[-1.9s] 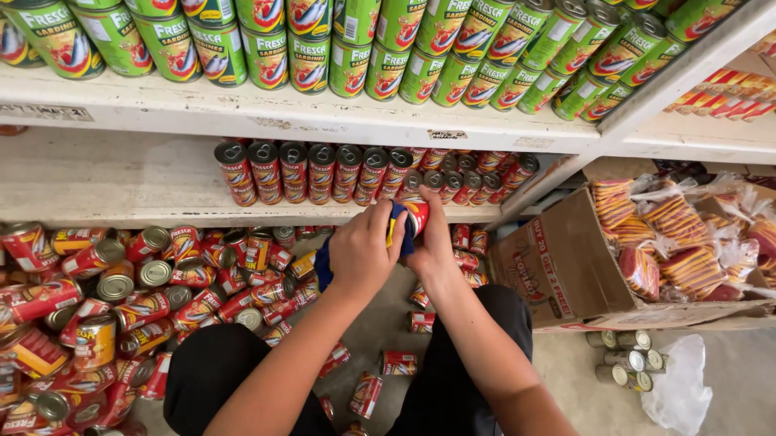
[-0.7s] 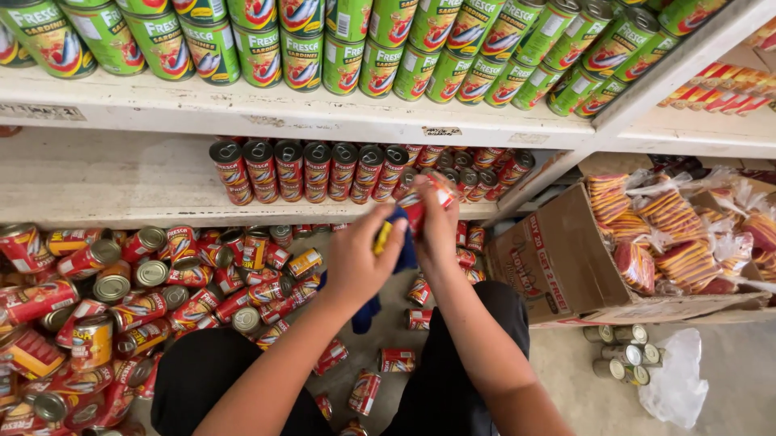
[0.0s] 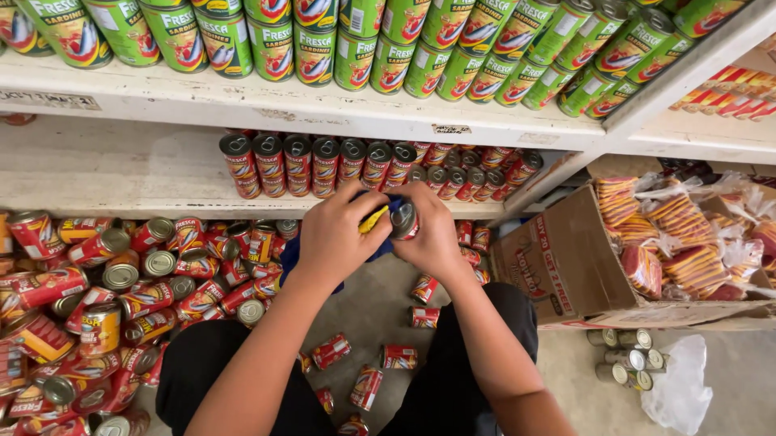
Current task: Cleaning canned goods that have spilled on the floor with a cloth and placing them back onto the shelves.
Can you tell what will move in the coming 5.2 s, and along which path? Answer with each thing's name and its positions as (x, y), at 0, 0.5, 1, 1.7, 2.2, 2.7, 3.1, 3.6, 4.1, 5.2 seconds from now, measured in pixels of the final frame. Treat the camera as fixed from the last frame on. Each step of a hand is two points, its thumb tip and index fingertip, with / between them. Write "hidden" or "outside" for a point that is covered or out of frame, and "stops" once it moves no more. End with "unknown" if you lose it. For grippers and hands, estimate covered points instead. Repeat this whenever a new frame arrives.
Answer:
blue and yellow cloth: (371, 225) (354, 272) (365, 249) (380, 253) (361, 263) (349, 258) (311, 223) (283, 252) (280, 234) (284, 241)
red sardine can: (404, 219) (405, 218) (402, 226) (407, 218) (398, 225) (413, 211) (428, 190) (484, 151) (488, 155) (468, 159)
left hand: (391, 218)/(384, 207) (379, 235)/(377, 224) (385, 237)/(388, 220) (402, 242)/(403, 224) (387, 246)/(380, 247) (350, 194)/(347, 193) (321, 186)/(314, 185) (255, 195)/(263, 184) (252, 200)/(262, 195) (259, 201)/(267, 191)
right hand: (389, 225)/(388, 193) (388, 235)/(390, 197) (387, 243)/(388, 203) (395, 236)/(394, 198) (392, 234)/(383, 201) (407, 223)/(408, 180) (421, 191)/(437, 165) (476, 152)/(494, 127) (476, 151)/(501, 134) (460, 161)/(472, 149)

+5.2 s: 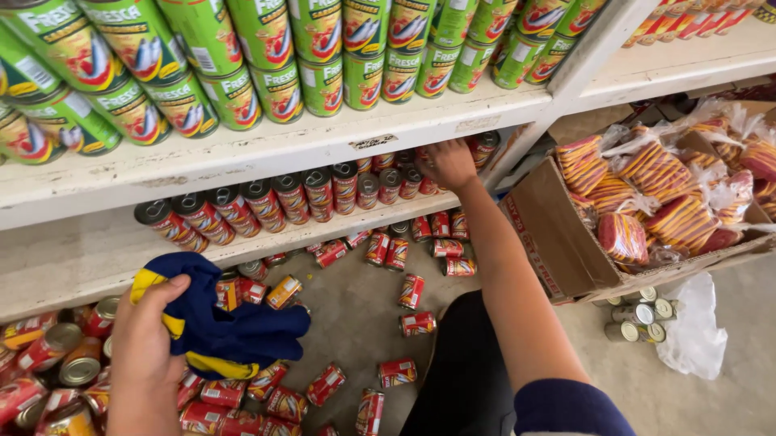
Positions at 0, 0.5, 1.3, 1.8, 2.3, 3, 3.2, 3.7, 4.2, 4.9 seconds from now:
blue and yellow cloth: (218, 321) (201, 350) (216, 342) (236, 330) (267, 274) (297, 262) (299, 307) (302, 311) (262, 241) (282, 271)
red sardine can: (411, 291) (411, 291) (371, 344) (365, 333) (302, 253) (324, 239) (306, 276) (292, 267) (281, 286) (297, 299)
red sardine can: (396, 253) (378, 252) (349, 308) (330, 320) stops
left hand: (175, 287)/(186, 270) (160, 317)/(172, 291) (175, 308)/(188, 285) (207, 286)/(202, 275) (238, 272)/(250, 231) (331, 256)/(290, 220) (288, 230)/(316, 235) (301, 231)/(291, 228) (243, 240)/(274, 238) (302, 240)/(278, 234)
right hand: (420, 160)/(430, 145) (378, 291)/(378, 244) (364, 343)/(345, 323) (356, 345)/(367, 327) (299, 275)/(305, 221) (323, 263)/(325, 209) (313, 283)/(317, 222) (299, 264)/(301, 225) (293, 287)/(288, 256) (302, 280)/(304, 235)

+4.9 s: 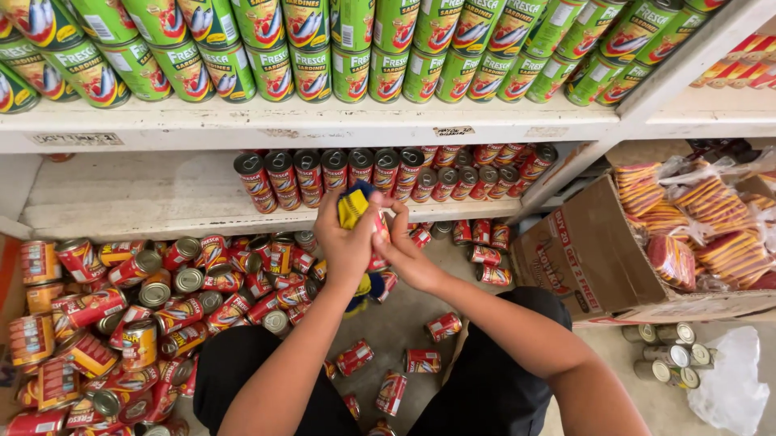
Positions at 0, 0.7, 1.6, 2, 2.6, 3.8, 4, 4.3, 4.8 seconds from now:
blue and yellow cloth: (356, 224) (346, 238) (356, 246) (346, 228) (373, 245) (365, 230) (351, 227) (368, 242) (368, 231)
red sardine can: (377, 240) (392, 197) (392, 206) (408, 186) stops
left hand: (378, 200)/(358, 192) (352, 178)/(344, 170) (364, 236)/(366, 209) (357, 199)/(349, 180) (383, 204)/(370, 184) (389, 218)/(374, 209) (366, 205)/(354, 202) (389, 218)/(375, 212) (390, 223)/(374, 215)
right hand: (374, 233)/(377, 198) (377, 220)/(386, 168) (384, 228)/(385, 181) (420, 173)/(406, 182) (418, 174)/(397, 188) (419, 181)/(407, 191) (416, 184)/(407, 189) (418, 179)/(411, 186) (421, 179)/(414, 184)

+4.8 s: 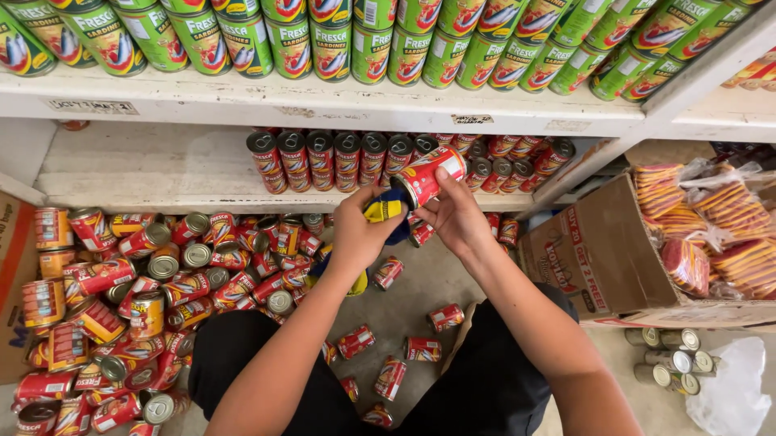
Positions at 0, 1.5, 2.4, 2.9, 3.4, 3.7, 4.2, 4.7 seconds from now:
blue and yellow cloth: (384, 218) (382, 227) (387, 249) (379, 241) (358, 265) (360, 257) (350, 260) (361, 254)
red sardine can: (429, 177) (409, 204) (418, 182) (466, 181) (483, 147) (479, 152) hidden hidden
left hand: (407, 212)/(392, 203) (383, 191)/(391, 178) (427, 219)/(389, 185) (368, 260)/(373, 230) (338, 272)/(352, 240) (334, 265)/(349, 231) (334, 267)/(345, 234) (336, 262)/(357, 223)
right hand: (442, 168)/(434, 173) (412, 229)/(406, 173) (409, 205)/(434, 154) (457, 191)/(475, 158) (478, 155)/(489, 124) (480, 157)/(488, 134) (480, 152)/(489, 136) (444, 199)/(441, 191)

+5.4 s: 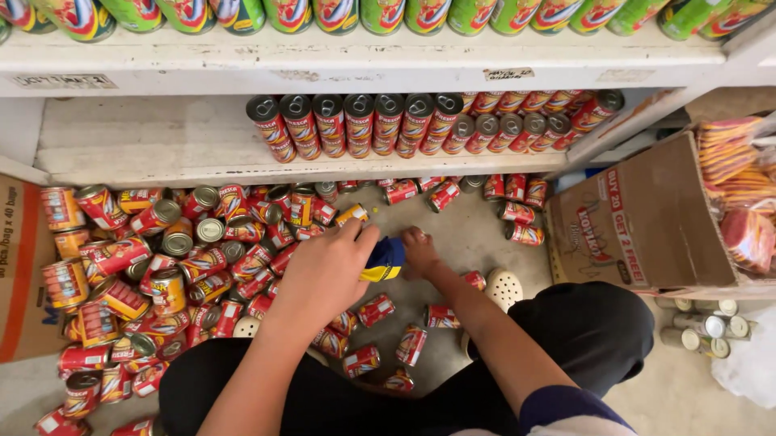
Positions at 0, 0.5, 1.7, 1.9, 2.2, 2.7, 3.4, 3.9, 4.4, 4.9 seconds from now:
blue and yellow cloth: (383, 258) (356, 238) (372, 171) (363, 205) (382, 187) (347, 172) (356, 186) (433, 217) (436, 186) (421, 223)
red sardine can: (410, 242) (402, 236) (408, 164) (413, 160) (403, 195) (394, 199) (475, 179) (500, 183) (478, 137) (452, 173)
left hand: (353, 271)/(369, 234) (365, 234)/(355, 197) (403, 162)/(387, 149) (432, 186)/(391, 152) (368, 147)/(397, 178) (340, 145)/(372, 173) (273, 117)/(225, 131) (439, 213)/(421, 137) (479, 198)/(465, 137) (425, 157)/(422, 137)
right hand: (404, 278)/(399, 245) (394, 243)/(402, 225) (405, 184)/(416, 129) (411, 185)/(421, 128) (423, 194)/(414, 147) (428, 186)/(415, 155) (466, 181)/(457, 153) (523, 183)/(478, 150) (494, 138)/(469, 139) (485, 148)/(436, 138)

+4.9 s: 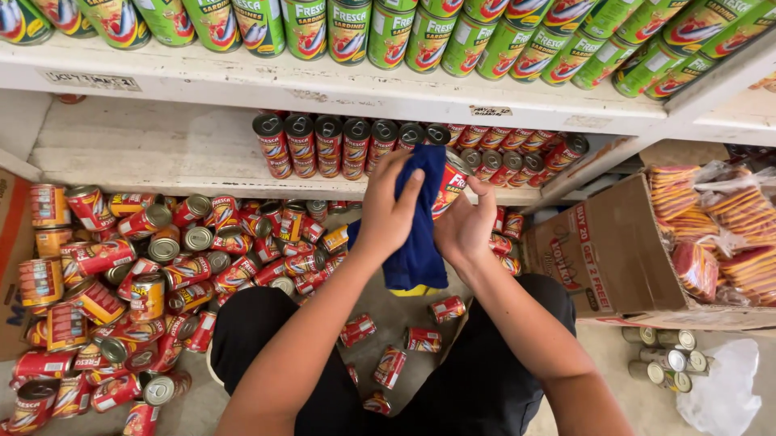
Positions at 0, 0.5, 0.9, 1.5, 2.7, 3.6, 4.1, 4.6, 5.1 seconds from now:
blue and yellow cloth: (415, 230) (422, 223) (419, 230) (404, 233) (366, 208) (357, 205) (338, 209) (330, 219) (326, 225)
red sardine can: (446, 185) (450, 187) (446, 194) (434, 200) (435, 203) (461, 172) (455, 176) (452, 179) (447, 181)
left hand: (423, 174)/(421, 158) (429, 186)/(429, 159) (421, 186)/(421, 147) (405, 168)/(409, 153) (423, 216)/(428, 197) (407, 198)/(412, 163) (422, 194)/(424, 177) (421, 212)/(416, 191) (415, 215)/(406, 196)
right hand: (472, 172)/(432, 161) (476, 170)/(437, 169) (484, 172)/(450, 166) (402, 222)/(429, 172) (429, 216)/(426, 177) (484, 149)/(456, 163) (477, 156)/(444, 172) (470, 161)/(443, 170) (459, 165)/(441, 170)

